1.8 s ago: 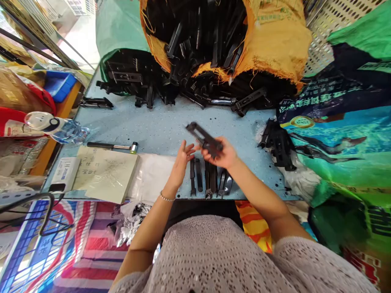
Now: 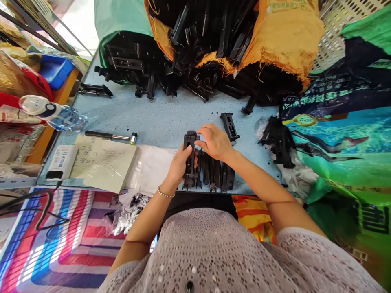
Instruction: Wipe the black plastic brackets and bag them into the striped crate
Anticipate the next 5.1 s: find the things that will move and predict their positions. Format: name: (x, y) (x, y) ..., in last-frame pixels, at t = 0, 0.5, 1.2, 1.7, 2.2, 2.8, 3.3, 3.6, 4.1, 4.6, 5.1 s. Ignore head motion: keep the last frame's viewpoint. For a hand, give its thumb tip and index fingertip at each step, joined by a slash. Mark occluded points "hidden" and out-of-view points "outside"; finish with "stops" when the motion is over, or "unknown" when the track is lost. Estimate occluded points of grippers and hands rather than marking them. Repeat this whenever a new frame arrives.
black plastic bracket: (190, 157) (188, 163) (186, 171) (213, 148) (180, 157) (176, 173) (159, 175) (144, 190) (129, 210) hidden hidden
clear plastic bag: hidden hidden hidden (171, 164) (163, 168) (163, 167) (158, 171) (146, 184) (129, 209) hidden hidden
right hand: (193, 142)/(195, 140) (192, 168)/(196, 172) (208, 148)/(196, 144) (217, 156)/(210, 155) (180, 164)/(181, 168) (180, 175)/(182, 181) (175, 178)/(170, 173) (175, 175)/(168, 166) (173, 178)/(167, 170) (184, 173)/(180, 171) (204, 169)/(203, 158)

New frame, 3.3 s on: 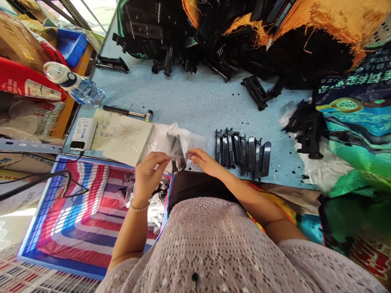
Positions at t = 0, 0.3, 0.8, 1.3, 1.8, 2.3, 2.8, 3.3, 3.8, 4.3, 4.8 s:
black plastic bracket: (235, 151) (235, 151) (235, 151) (235, 151) (235, 151) (235, 151) (235, 151) (234, 146) (221, 145) (210, 139) (217, 147)
black plastic bracket: (222, 147) (222, 147) (222, 147) (222, 147) (215, 144) (204, 152) (194, 146) (149, 200) hidden hidden hidden
black plastic bracket: (177, 151) (162, 164) (143, 185) hidden hidden hidden hidden hidden hidden hidden hidden
clear plastic bag: (175, 148) (163, 159) (142, 184) hidden hidden hidden hidden hidden hidden hidden hidden
clear plastic bag: hidden hidden hidden (182, 146) (185, 148) (181, 145) (190, 140) (151, 199) hidden hidden hidden
left hand: (170, 163)/(175, 160) (154, 173)/(157, 171) (139, 189)/(138, 189) (190, 154)/(188, 153) (188, 151)/(187, 153) (178, 151)/(186, 146) (189, 165)/(200, 153) (158, 203)/(160, 199) (188, 169)/(188, 172) (193, 147)/(190, 148) (181, 149)/(187, 144)
right hand: (190, 158)/(185, 153) (189, 156)/(183, 147) (187, 158)/(181, 150) (199, 154)/(194, 152) (220, 152)/(219, 141) (209, 162)/(203, 161) (198, 154)/(197, 152) (229, 151)/(231, 144) (225, 148)/(221, 147) (211, 152)/(207, 149) (215, 161)/(209, 158)

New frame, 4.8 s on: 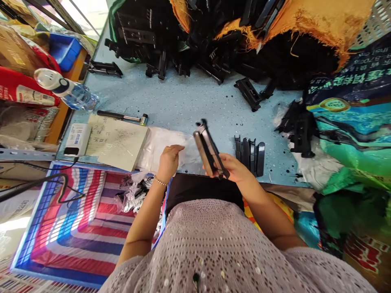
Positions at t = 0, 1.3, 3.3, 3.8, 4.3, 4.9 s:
black plastic bracket: (257, 159) (257, 159) (257, 159) (257, 159) (248, 149) (204, 138)
black plastic bracket: (243, 153) (243, 153) (199, 147) (156, 204) hidden hidden
clear plastic bag: hidden hidden (190, 140) (160, 192) hidden hidden
left hand: (177, 152)/(183, 147) (174, 200)/(172, 202) (187, 164)/(200, 149) (154, 195)/(163, 189) (170, 204)/(167, 204) (170, 149)/(170, 152)
right hand: (210, 163)/(204, 161) (189, 157)/(190, 135) (200, 148)/(194, 150) (242, 159)/(226, 147) (256, 161)/(256, 150) (207, 150)/(199, 147)

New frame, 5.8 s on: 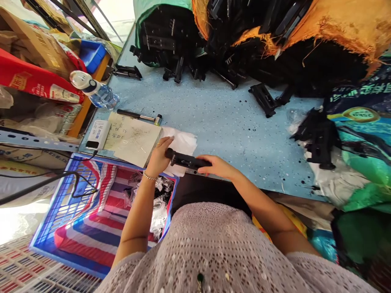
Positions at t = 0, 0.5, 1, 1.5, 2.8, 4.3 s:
black plastic bracket: (188, 161) (192, 144) (153, 204) hidden hidden hidden
black plastic bracket: (263, 99) (263, 99) (263, 99) (263, 99) (217, 147) (252, 138)
clear plastic bag: (179, 148) (187, 142) (156, 199) hidden hidden hidden
left hand: (168, 152)/(174, 140) (187, 167)/(197, 150) (158, 209)/(162, 200) (182, 200)/(181, 198) (221, 146)/(209, 133) (220, 138)/(215, 136)
right hand: (198, 170)/(194, 161) (191, 160)/(190, 155) (207, 160)/(202, 156) (241, 124)/(240, 116) (231, 102)/(230, 105) (224, 105)/(224, 112)

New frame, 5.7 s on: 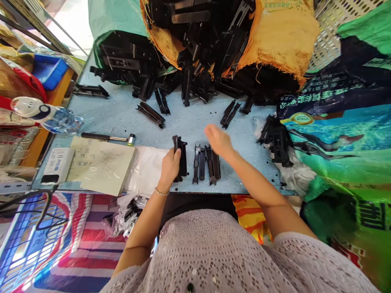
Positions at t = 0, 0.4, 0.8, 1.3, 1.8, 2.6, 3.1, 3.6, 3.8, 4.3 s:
black plastic bracket: (180, 158) (191, 181) stops
black plastic bracket: (230, 114) (212, 127) (192, 162) (174, 158) (198, 164) stops
black plastic bracket: (151, 114) (151, 114) (151, 114) (151, 114) (151, 128) (169, 164) (184, 188) (181, 152) (161, 160) (162, 179)
left hand: (183, 149)/(182, 153) (190, 151)/(188, 142) (191, 151)/(194, 147) (179, 151)/(173, 143) (159, 142)/(155, 137) (169, 156)/(171, 156) (188, 175)/(194, 181) (162, 172)/(161, 175) (154, 173)/(154, 174) (140, 178)/(144, 162)
right hand: (205, 131)/(204, 134) (213, 134)/(213, 126) (195, 139)/(198, 144) (181, 144)/(186, 152) (163, 137)/(165, 130) (185, 170)/(187, 175) (207, 173)/(192, 171) (187, 163)/(182, 164) (166, 167)/(165, 170) (172, 179)/(170, 190)

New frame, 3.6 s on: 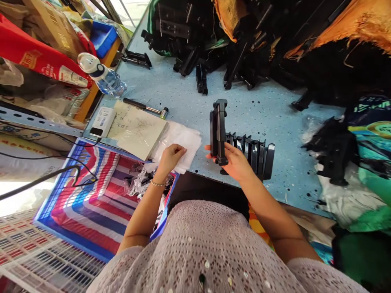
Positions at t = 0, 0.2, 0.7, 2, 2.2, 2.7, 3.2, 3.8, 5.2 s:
black plastic bracket: (241, 146) (241, 146) (241, 146) (241, 146) (241, 146) (241, 146) (241, 146) (241, 146) (219, 155)
black plastic bracket: (229, 150) (229, 150) (229, 150) (208, 148) (213, 140) (194, 134) (200, 148) (188, 160) hidden
black plastic bracket: (219, 132) (193, 136) (190, 155) hidden hidden hidden hidden hidden hidden
clear plastic bag: hidden hidden hidden (179, 147) (179, 147) (178, 150) (178, 149) (171, 151) (153, 208)
left hand: (187, 150)/(186, 153) (180, 149)/(180, 150) (167, 150)/(174, 136) (172, 191)/(170, 193) (188, 159)/(186, 157) (184, 150)/(181, 152) (170, 149)/(177, 137) (185, 174)/(195, 157) (172, 197)/(169, 197)
right hand: (218, 146)/(212, 146) (194, 146)/(192, 148) (197, 159)/(193, 168) (220, 140)/(209, 139) (227, 133)/(220, 132) (199, 145)/(194, 147) (204, 158)/(199, 165) (195, 164)/(194, 171) (226, 160)/(228, 154)

